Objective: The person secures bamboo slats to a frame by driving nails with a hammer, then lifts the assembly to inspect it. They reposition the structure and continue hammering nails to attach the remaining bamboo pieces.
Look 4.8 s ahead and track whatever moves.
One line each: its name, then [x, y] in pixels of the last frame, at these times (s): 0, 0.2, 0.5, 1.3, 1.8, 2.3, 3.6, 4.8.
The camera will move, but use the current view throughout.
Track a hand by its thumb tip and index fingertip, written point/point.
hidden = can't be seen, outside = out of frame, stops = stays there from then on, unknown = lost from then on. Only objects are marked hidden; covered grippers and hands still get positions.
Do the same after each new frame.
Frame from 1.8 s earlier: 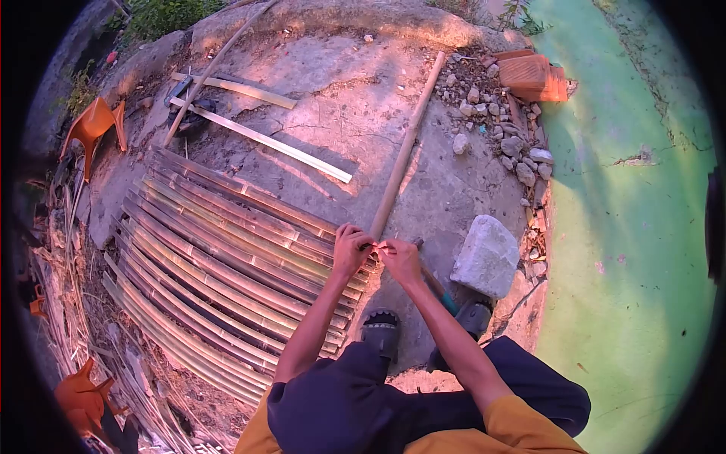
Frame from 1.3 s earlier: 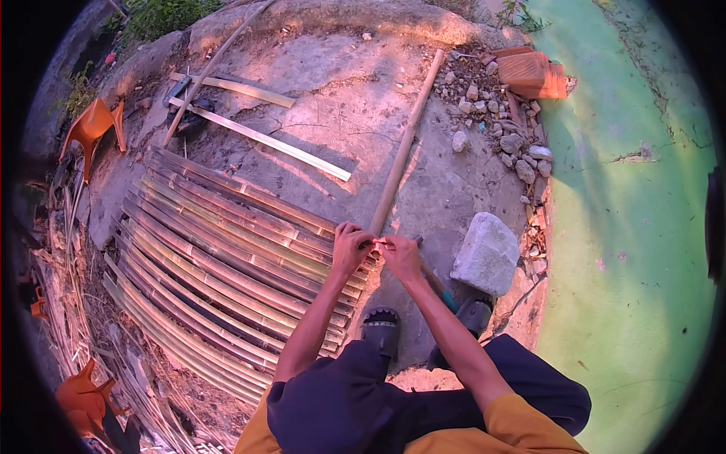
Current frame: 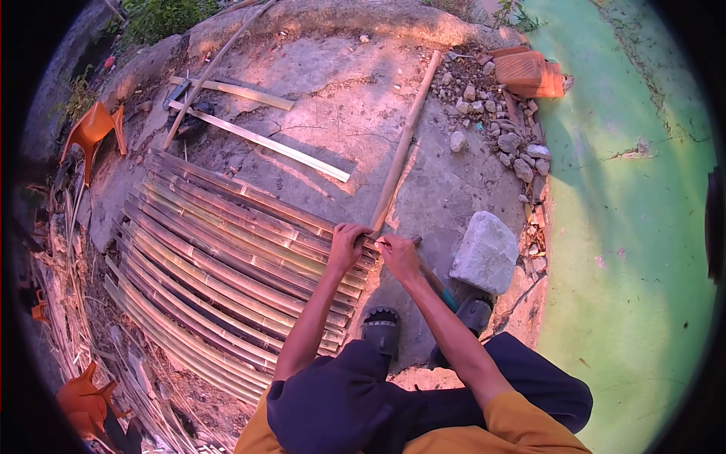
hammer with teal handle: [433, 278] [433, 278] [433, 278] [433, 276] [422, 267] [394, 274] stops
right hand: [378, 240]/[381, 237] [378, 241]/[382, 238] [376, 242]/[380, 237] [414, 262]/[424, 250] [413, 251]/[416, 246] [388, 262]/[391, 250] [388, 260]/[393, 252] [386, 262]/[391, 257]

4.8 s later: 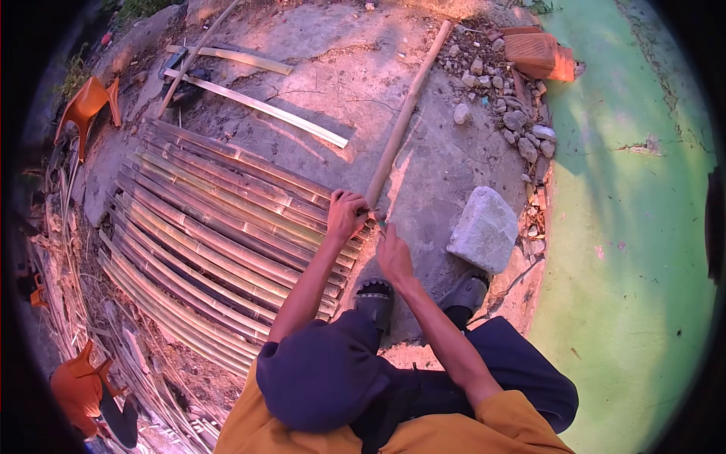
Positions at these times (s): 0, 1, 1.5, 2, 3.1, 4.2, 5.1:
hammer with teal handle: [388, 243] [404, 242] [409, 255] [412, 258] [397, 246] [392, 240] [397, 244]
left hand: [368, 211]/[364, 207] [370, 213]/[365, 207] [367, 214]/[366, 205] [365, 215]/[365, 206] [358, 200]/[351, 199] stops
right hand: [382, 233]/[387, 228] [395, 219]/[398, 220] [397, 233]/[400, 234] [399, 237]/[403, 235] [386, 226]/[389, 223] stops

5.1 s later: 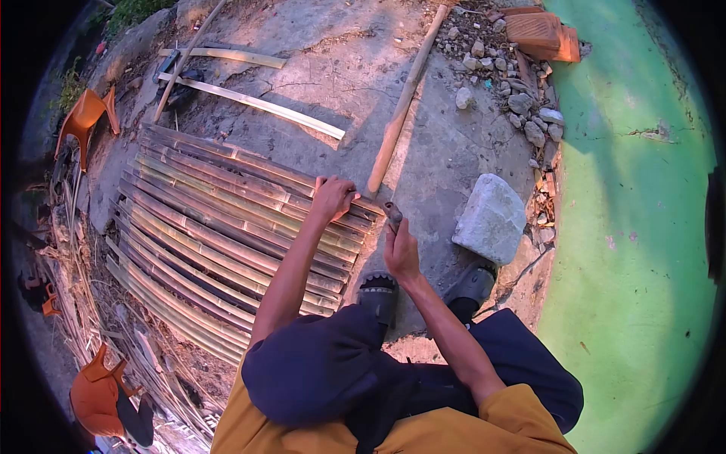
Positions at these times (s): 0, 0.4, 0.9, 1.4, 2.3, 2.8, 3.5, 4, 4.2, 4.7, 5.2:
hammer with teal handle: [398, 237] [391, 238] [407, 233] [400, 225] [400, 213] [397, 211] [395, 210] [396, 215] [400, 228] [390, 231] [395, 226]
left hand: [357, 191]/[352, 190] [357, 192]/[351, 192] [360, 203]/[363, 189] [368, 200]/[369, 194] [361, 197]/[367, 176] [358, 195]/[366, 183] [370, 206]/[368, 196] stops
right hand: [386, 224]/[392, 217] [385, 227]/[391, 220] [387, 219]/[399, 213] [387, 207]/[393, 204] [380, 196]/[391, 190] [377, 198]/[388, 190] [374, 197]/[387, 191] [377, 196]/[387, 196] [392, 208]/[392, 209] [381, 218]/[384, 213] [384, 212]/[389, 209]

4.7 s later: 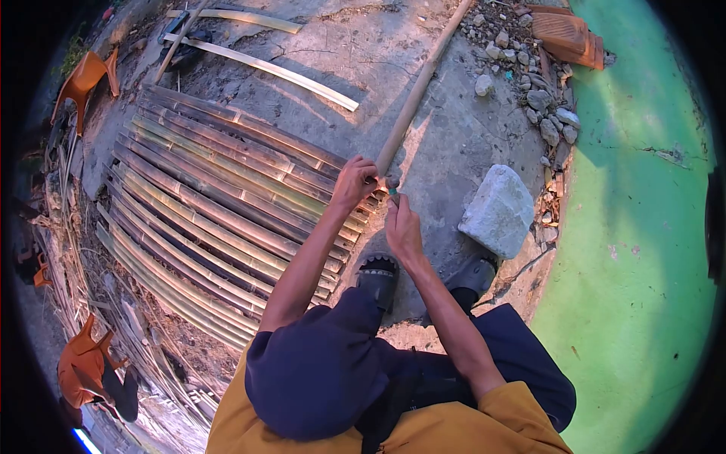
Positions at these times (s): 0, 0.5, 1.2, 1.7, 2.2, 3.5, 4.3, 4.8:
hammer with teal handle: [399, 212] [406, 208] [403, 215] [410, 210] [403, 219] [410, 224] [398, 221] [407, 212]
left hand: [375, 179]/[371, 174] [375, 182]/[372, 175] [377, 183]/[372, 176] [381, 186]/[372, 178] [377, 179]/[374, 172] [371, 178]/[371, 170] [373, 169]/[369, 161] [369, 166]/[363, 158]
right hand: [391, 197]/[395, 193] [396, 192]/[401, 189] [390, 195]/[394, 196] [395, 193]/[400, 191] [389, 193]/[396, 190] [407, 202]/[405, 198] [389, 203]/[392, 202] [399, 196]/[402, 196]

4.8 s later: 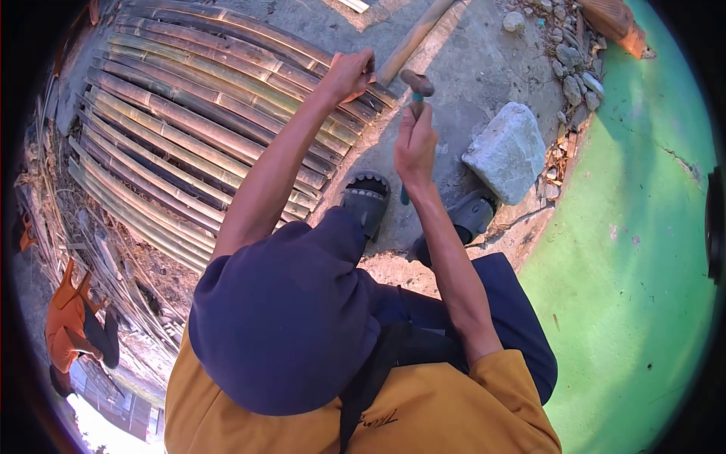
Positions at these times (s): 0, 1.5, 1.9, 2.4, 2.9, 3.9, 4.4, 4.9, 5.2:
hammer with teal handle: [413, 127] [409, 100] [414, 118] [416, 153] [418, 143] [408, 137] [404, 141] [415, 153] [410, 157]
left hand: [372, 73]/[366, 64] [375, 86]/[374, 76] [380, 95]/[377, 76] [387, 97]/[380, 76] [370, 67]/[358, 60] [366, 66]/[357, 59] [365, 66]/[353, 62] stops
right hand: [406, 106]/[410, 107] [385, 87]/[402, 77] [402, 89]/[406, 92] [409, 128]/[411, 128] [412, 116]/[413, 116] [401, 119]/[403, 111] [397, 126]/[401, 117] [414, 114]/[405, 123] [401, 115]/[391, 131]

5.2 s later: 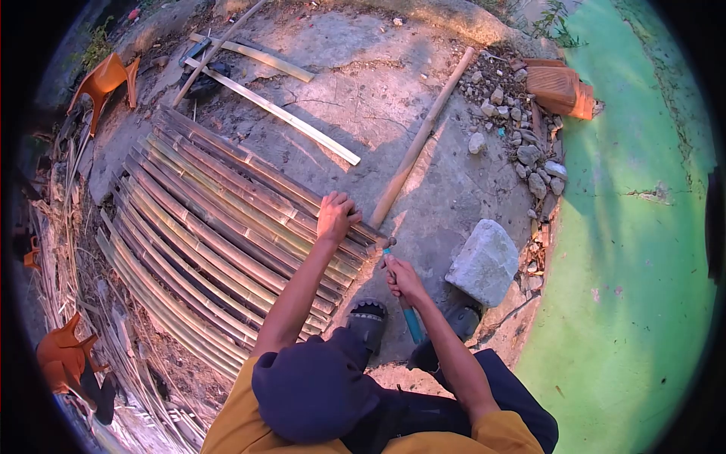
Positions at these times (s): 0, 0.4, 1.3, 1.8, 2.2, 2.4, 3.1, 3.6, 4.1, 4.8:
hammer with teal handle: [399, 285] [392, 285] [377, 289] [376, 294] [375, 289] [379, 301] [396, 266] [389, 259] [406, 265] [388, 287]
right hand: [390, 252]/[383, 266] [387, 248]/[377, 260] [379, 248]/[369, 260] [377, 250]/[366, 263] [377, 248]/[366, 259] [381, 261]/[369, 271] [389, 261]/[392, 251] [385, 254]/[387, 246] [395, 255]/[402, 253] [384, 253]/[376, 265]

